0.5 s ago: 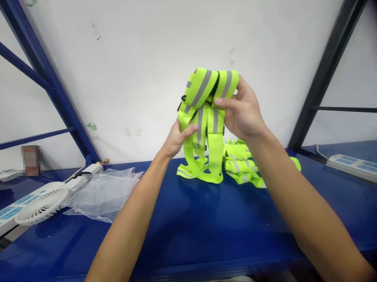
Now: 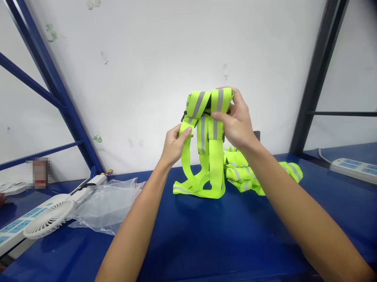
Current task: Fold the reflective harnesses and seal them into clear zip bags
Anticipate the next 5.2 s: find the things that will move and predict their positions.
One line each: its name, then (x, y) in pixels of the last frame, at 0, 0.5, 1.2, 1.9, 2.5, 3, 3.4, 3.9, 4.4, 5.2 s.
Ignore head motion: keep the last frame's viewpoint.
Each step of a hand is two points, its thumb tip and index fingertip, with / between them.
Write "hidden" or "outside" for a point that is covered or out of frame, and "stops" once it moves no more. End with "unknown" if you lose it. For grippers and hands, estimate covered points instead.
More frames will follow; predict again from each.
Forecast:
neon yellow reflective harness: (206, 133) (203, 138) (201, 141) (196, 157) (193, 153) (190, 146) (190, 145) (187, 156) stops
left hand: (192, 127)/(192, 134) (196, 132)/(194, 127) (199, 132)/(205, 132) (193, 133)/(200, 135) (193, 136)/(192, 132) (189, 140)/(195, 141) (201, 150)/(200, 147) (196, 149)/(197, 141) (190, 150)/(192, 143) (190, 158)/(194, 153)
right hand: (210, 112)/(217, 95) (210, 108)/(211, 102) (204, 115)/(210, 106) (202, 134)/(195, 132) (193, 137)/(191, 129) (191, 133)/(189, 122) (196, 133)/(190, 121) (202, 142)/(185, 140) (190, 143)/(192, 120) (186, 154)/(181, 147)

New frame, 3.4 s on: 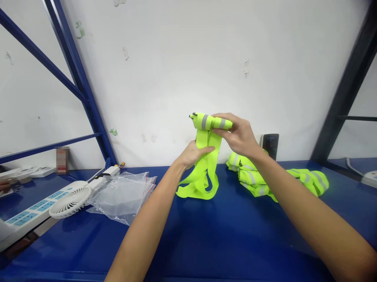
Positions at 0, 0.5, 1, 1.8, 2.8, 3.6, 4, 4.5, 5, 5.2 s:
neon yellow reflective harness: (206, 143) (202, 153) (199, 152) (200, 154) (204, 151) (203, 149) (204, 146) (196, 154) (197, 182) (203, 181)
left hand: (218, 148)/(215, 145) (212, 147)/(213, 139) (205, 148)/(207, 141) (204, 156)/(208, 151) (205, 160)/(205, 163) (202, 159)/(204, 152) (199, 161)/(199, 161) (197, 161)/(200, 158) (203, 177)/(203, 177) (211, 180)/(210, 179)
right hand: (215, 130)/(210, 117) (218, 140)/(202, 137) (206, 140)/(209, 117) (201, 151)/(196, 144) (219, 147)/(200, 137) (215, 145)/(200, 134) (211, 142)/(203, 130) (212, 154)/(195, 144) (209, 189)/(198, 168) (215, 180)/(202, 172)

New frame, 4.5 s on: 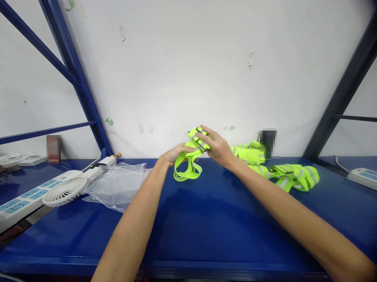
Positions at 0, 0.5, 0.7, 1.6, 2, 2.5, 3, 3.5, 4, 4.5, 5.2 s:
neon yellow reflective harness: (196, 146) (196, 174) (202, 173) (212, 166) (214, 174) (208, 171) (212, 170) (207, 179) (214, 168) (214, 172) (215, 175)
left hand: (197, 153)/(200, 151) (202, 168)/(202, 169) (210, 171)/(209, 171) (219, 174)/(212, 176) (218, 183)/(217, 180) (211, 174)/(208, 173) (216, 177)/(214, 171) (207, 170)/(205, 169) (211, 187)/(195, 159) (212, 181)/(204, 162) (210, 179)/(209, 184)
right hand: (212, 147)/(195, 136) (207, 181)/(197, 160) (214, 172)/(201, 164) (211, 171)/(207, 163) (222, 174)/(211, 164) (218, 178)/(217, 151) (213, 176)/(207, 162) (213, 185)/(203, 170) (217, 174)/(211, 159) (217, 176)/(211, 170) (216, 174)/(215, 163)

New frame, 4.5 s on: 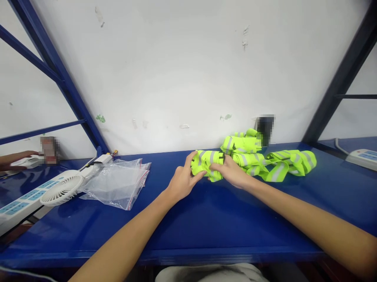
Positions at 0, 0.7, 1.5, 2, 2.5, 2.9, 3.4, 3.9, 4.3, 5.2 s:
neon yellow reflective harness: (207, 163) (208, 167) (207, 167) (203, 172) (202, 172) (204, 174) (200, 175) (209, 163) (215, 158) (208, 168)
clear zip bag: (117, 183) (117, 183) (117, 183) (117, 183) (117, 183) (117, 183) (155, 143) (178, 170) (180, 168) (176, 168)
left hand: (205, 173)/(197, 154) (203, 170)/(202, 175) (203, 166)/(205, 167) (207, 172)/(198, 158) (206, 171)/(203, 165) (175, 182)/(170, 168) (162, 153)/(159, 160) (195, 169)/(193, 174) (196, 172)/(194, 176) (194, 172)/(193, 175)
right hand: (210, 167)/(205, 161) (210, 165)/(209, 154) (209, 168)/(204, 158) (203, 177)/(198, 160) (199, 178)/(202, 149) (202, 177)/(203, 166) (199, 177)/(198, 167) (205, 163)/(207, 156) (212, 161)/(217, 151) (206, 173)/(210, 165)

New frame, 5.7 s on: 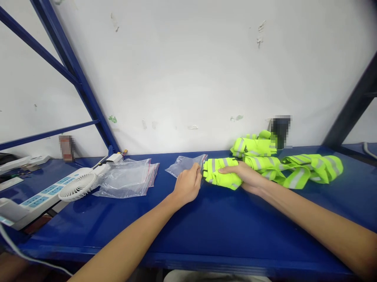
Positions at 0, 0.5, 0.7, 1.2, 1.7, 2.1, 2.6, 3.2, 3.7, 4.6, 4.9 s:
clear zip bag: (186, 167) (190, 170) (190, 166) (188, 165) (197, 167) (196, 167) (198, 165) (187, 166) (191, 171) (191, 173) (193, 170)
left hand: (199, 172)/(202, 175) (204, 176)/(209, 174) (203, 169)/(206, 171) (202, 168)/(203, 172) (202, 169)/(201, 176) (201, 166)/(199, 175) (199, 165)/(198, 170) (207, 188)/(205, 176) (212, 189)/(208, 156) (221, 186)/(220, 160) (221, 188)/(222, 158)
right hand: (218, 173)/(218, 167) (216, 174)/(212, 167) (217, 171)/(217, 164) (217, 170)/(222, 161) (217, 177)/(216, 167) (215, 178)/(220, 166) (218, 172)/(226, 163) (219, 171)/(226, 163) (216, 175)/(224, 165) (215, 175)/(217, 168) (217, 172)/(218, 160)

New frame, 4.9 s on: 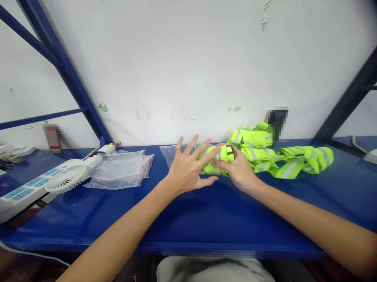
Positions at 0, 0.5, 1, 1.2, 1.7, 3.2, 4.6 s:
neon yellow reflective harness: (214, 160) (209, 166) (207, 167) (206, 167) (202, 167) (200, 167) (203, 169)
clear zip bag: (190, 160) (189, 164) (191, 168) (192, 167) (193, 167) (200, 169) (203, 170)
left hand: (218, 178)/(220, 149) (212, 175)/(210, 155) (206, 174)/(204, 162) (207, 173)/(202, 165) (207, 173)/(204, 162) (206, 179)/(208, 158) (208, 183)/(210, 159)
right hand: (214, 163)/(215, 150) (214, 168)/(205, 159) (216, 168)/(207, 161) (212, 171)/(204, 162) (210, 169)/(203, 167) (208, 160)/(208, 160) (213, 165)/(210, 161)

